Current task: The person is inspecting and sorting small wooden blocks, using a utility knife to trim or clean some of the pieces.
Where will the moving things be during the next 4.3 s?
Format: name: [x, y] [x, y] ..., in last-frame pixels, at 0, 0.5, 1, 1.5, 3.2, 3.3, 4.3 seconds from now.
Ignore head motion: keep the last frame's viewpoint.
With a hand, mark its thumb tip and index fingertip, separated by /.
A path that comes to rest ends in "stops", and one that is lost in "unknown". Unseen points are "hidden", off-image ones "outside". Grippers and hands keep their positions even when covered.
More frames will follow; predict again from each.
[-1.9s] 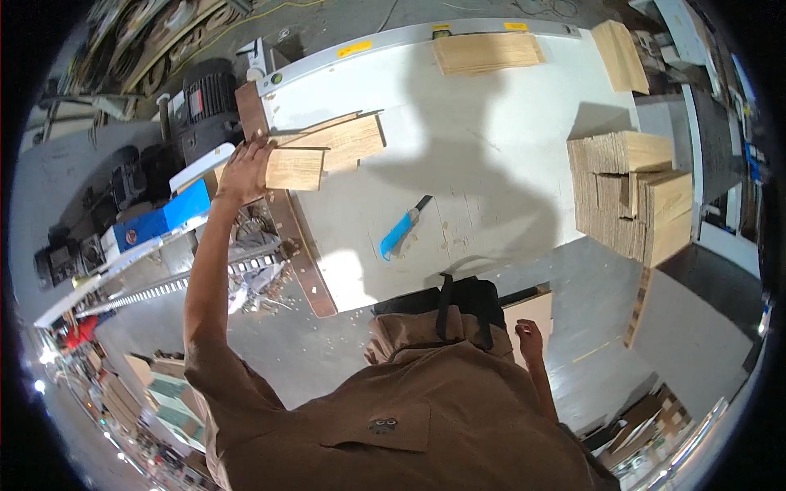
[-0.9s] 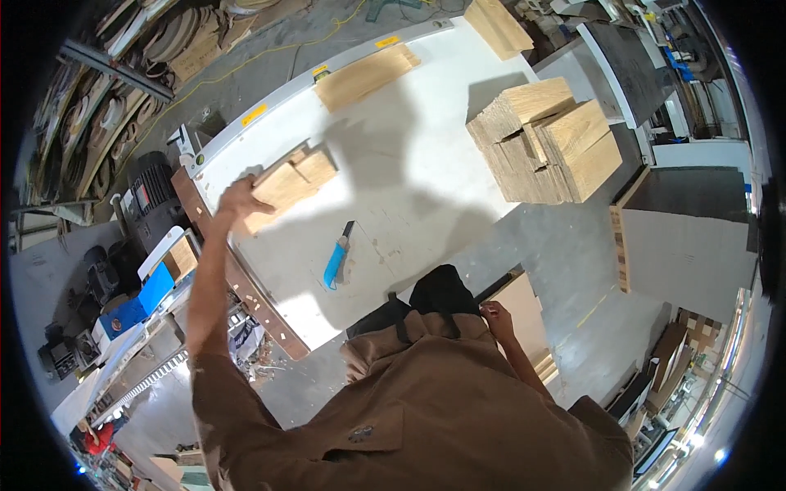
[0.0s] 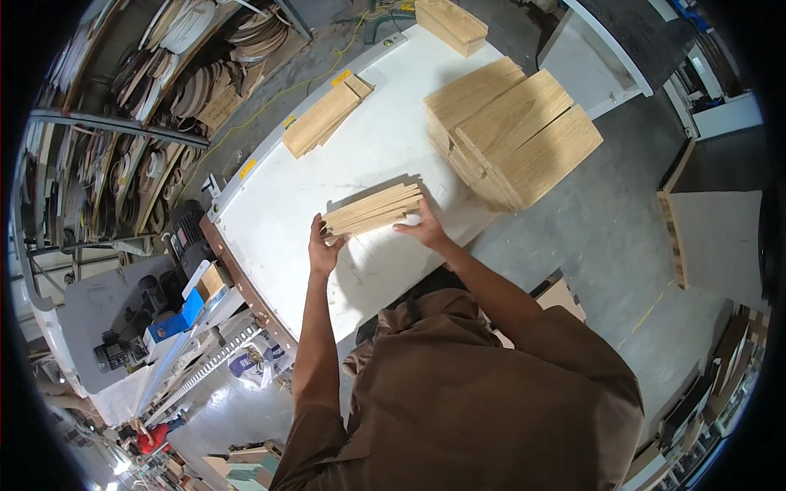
bundle of light wooden boards: [372, 210] [375, 218] [376, 228] [383, 227] [378, 226] [378, 227] [366, 232]
left hand: [347, 238]/[320, 215] [346, 243]/[329, 219] [356, 255]/[332, 230] [360, 256]/[325, 233] [358, 257]/[338, 249] [357, 257]/[337, 249] [367, 256]/[348, 234]
right hand: [392, 227]/[407, 188] [405, 223]/[413, 189] [409, 227]/[414, 196] [411, 229]/[415, 199] [408, 234]/[421, 214] [408, 235]/[420, 214] [385, 246]/[364, 205]

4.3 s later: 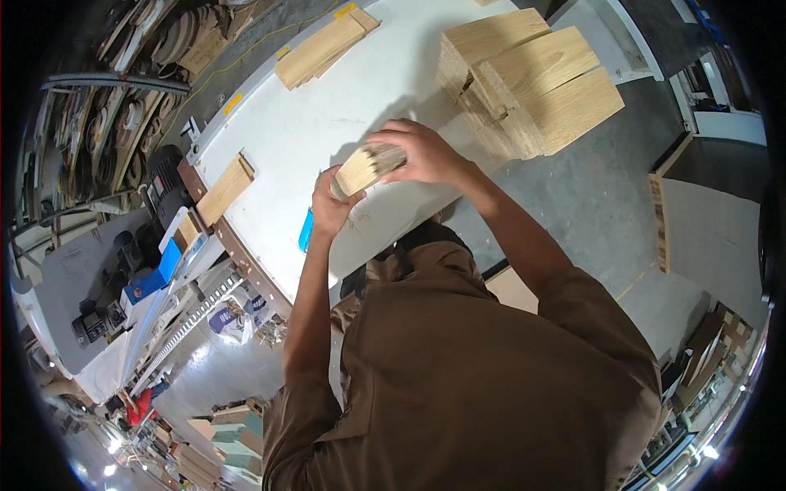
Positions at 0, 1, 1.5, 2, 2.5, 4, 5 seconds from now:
bundle of light wooden boards: [367, 167] [350, 195] [347, 186] [356, 177] [354, 164] [419, 152] [422, 164]
small stack of wooden boards: hidden hidden hidden [375, 196] [293, 260] [276, 261] [276, 261]
small stack of wooden boards: [225, 189] [225, 189] [225, 189] [225, 189] [225, 189] [283, 166] hidden
left hand: [364, 195]/[345, 170] [368, 209]/[337, 199] [369, 207]/[343, 198] [385, 203]/[371, 193] [290, 262]/[295, 263] [283, 185]/[275, 167] [395, 191]/[389, 152]
right hand: [389, 182]/[370, 136] [349, 206]/[339, 181] [346, 200]/[337, 177] [355, 190]/[348, 165] [369, 154]/[369, 129] [460, 144]/[463, 133] [454, 160]/[452, 136]

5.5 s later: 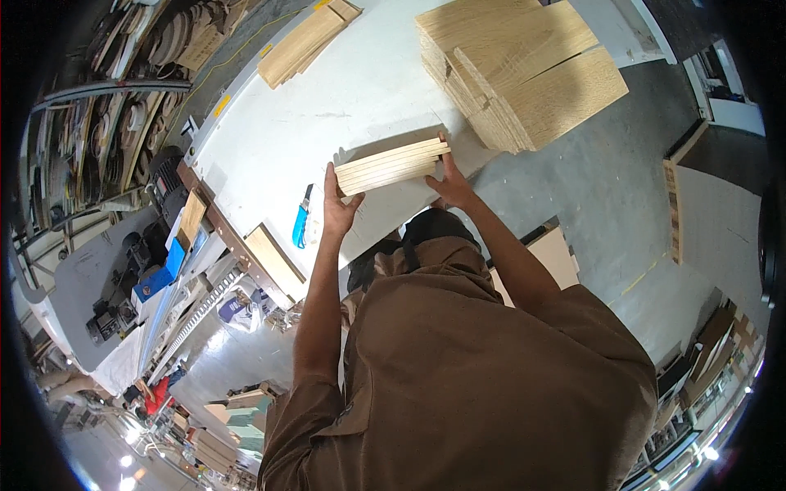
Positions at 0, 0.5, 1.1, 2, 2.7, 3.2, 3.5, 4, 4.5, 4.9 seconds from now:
bundle of light wooden boards: [391, 167] [386, 168] [391, 167] [355, 170] [352, 177] [355, 169] [340, 172] [342, 163] [347, 166] [344, 169]
small stack of wooden boards: hidden hidden hidden hidden hidden [371, 191] [390, 187] [279, 259] [270, 261] [270, 261]
left hand: [364, 195]/[333, 162] [360, 198]/[326, 166] [366, 194]/[327, 154] [369, 186]/[346, 161] [379, 192]/[350, 184] [388, 189]/[361, 179] [394, 190]/[378, 175] [277, 256]/[271, 256] [249, 243]/[221, 241] [218, 219]/[197, 193]
right hand: [426, 178]/[443, 133] [417, 177]/[440, 138] [428, 175]/[439, 131] [352, 197]/[327, 158] [352, 185]/[334, 162] [354, 179]/[340, 155] [352, 172]/[336, 150] [359, 167]/[342, 142] [364, 167]/[351, 143] [362, 172]/[348, 149]

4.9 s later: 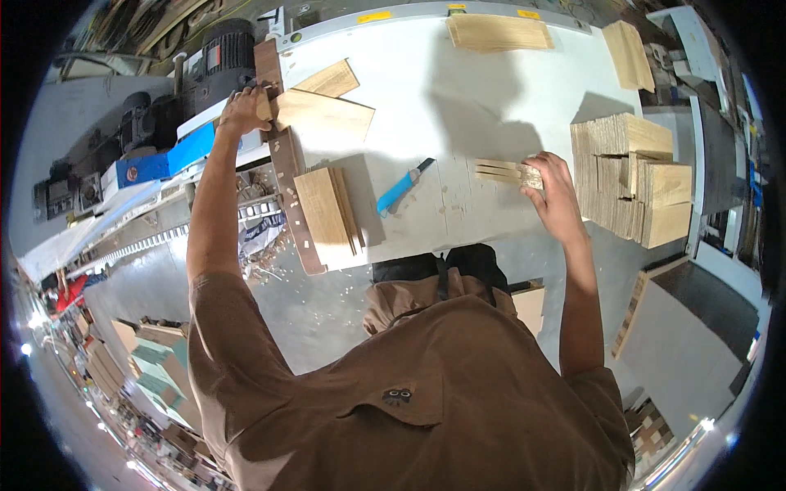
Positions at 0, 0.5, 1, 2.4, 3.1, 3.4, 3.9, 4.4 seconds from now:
blue utility knife: [403, 187] [403, 187] [403, 187] [403, 187] [403, 187] [403, 187] [399, 185] [522, 148]
bundle of light wooden boards: [511, 174] [512, 174] [514, 174] [512, 165] [490, 161] [494, 159] [522, 166] [519, 165]
loose light wooden boards: [323, 109] [323, 105] [312, 94] [519, 111] stops
left hand: [269, 130]/[259, 86] [320, 138]/[334, 92] [320, 109]/[315, 67] [501, 175]/[499, 149] [482, 169]/[482, 145] [482, 168]/[477, 145] [395, 200]/[378, 183] [501, 142]/[488, 125]
right hand: [526, 187]/[529, 162] [521, 192]/[527, 165] [520, 188]/[527, 163] [518, 182]/[534, 149] [501, 177]/[522, 155] [529, 190]/[565, 151] [519, 178]/[532, 156] [516, 179]/[528, 156]

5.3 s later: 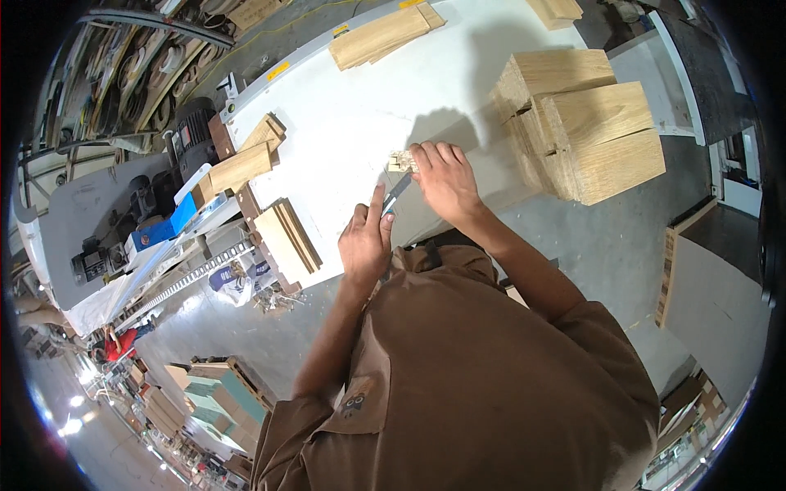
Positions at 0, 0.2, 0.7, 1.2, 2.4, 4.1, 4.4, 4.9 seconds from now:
blue utility knife: [388, 204] [381, 193] [376, 179] [376, 176] [377, 179] [374, 171] [377, 173] [374, 165]
left hand: [386, 213]/[377, 185] [382, 202]/[375, 175] [379, 187]/[376, 162] [376, 186]/[374, 159] [377, 191]/[372, 167] [370, 181]/[371, 156] [372, 185]/[373, 159] [368, 175]/[372, 150]

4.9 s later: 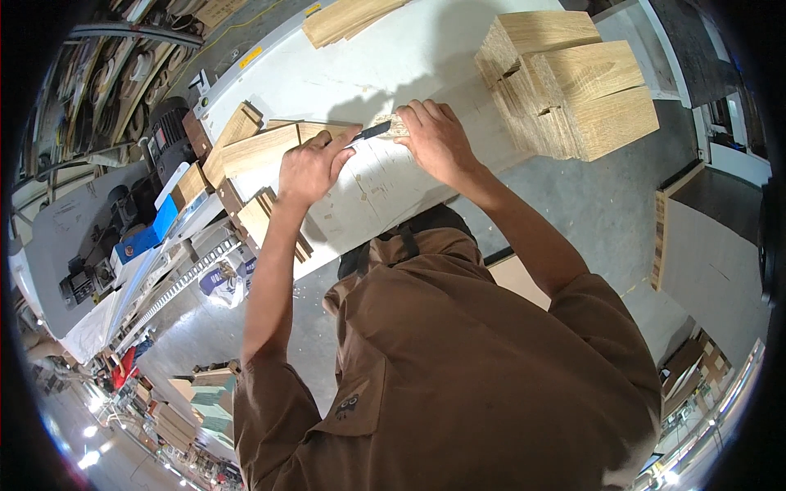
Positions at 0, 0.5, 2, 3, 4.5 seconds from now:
blue utility knife: [359, 137] [361, 135] [346, 116] [323, 203] hidden
bundle of light wooden boards: [393, 126] [395, 123] [396, 126] [403, 134] [537, 34]
left hand: [354, 149]/[355, 123] [357, 150]/[357, 123] [350, 123]/[352, 109] [371, 188]/[352, 158] [537, 22]/[522, 13]
right hand: [401, 138]/[401, 116] [403, 135]/[401, 109] [403, 138]/[399, 113] [420, 145]/[416, 116] [585, 133]/[599, 103]

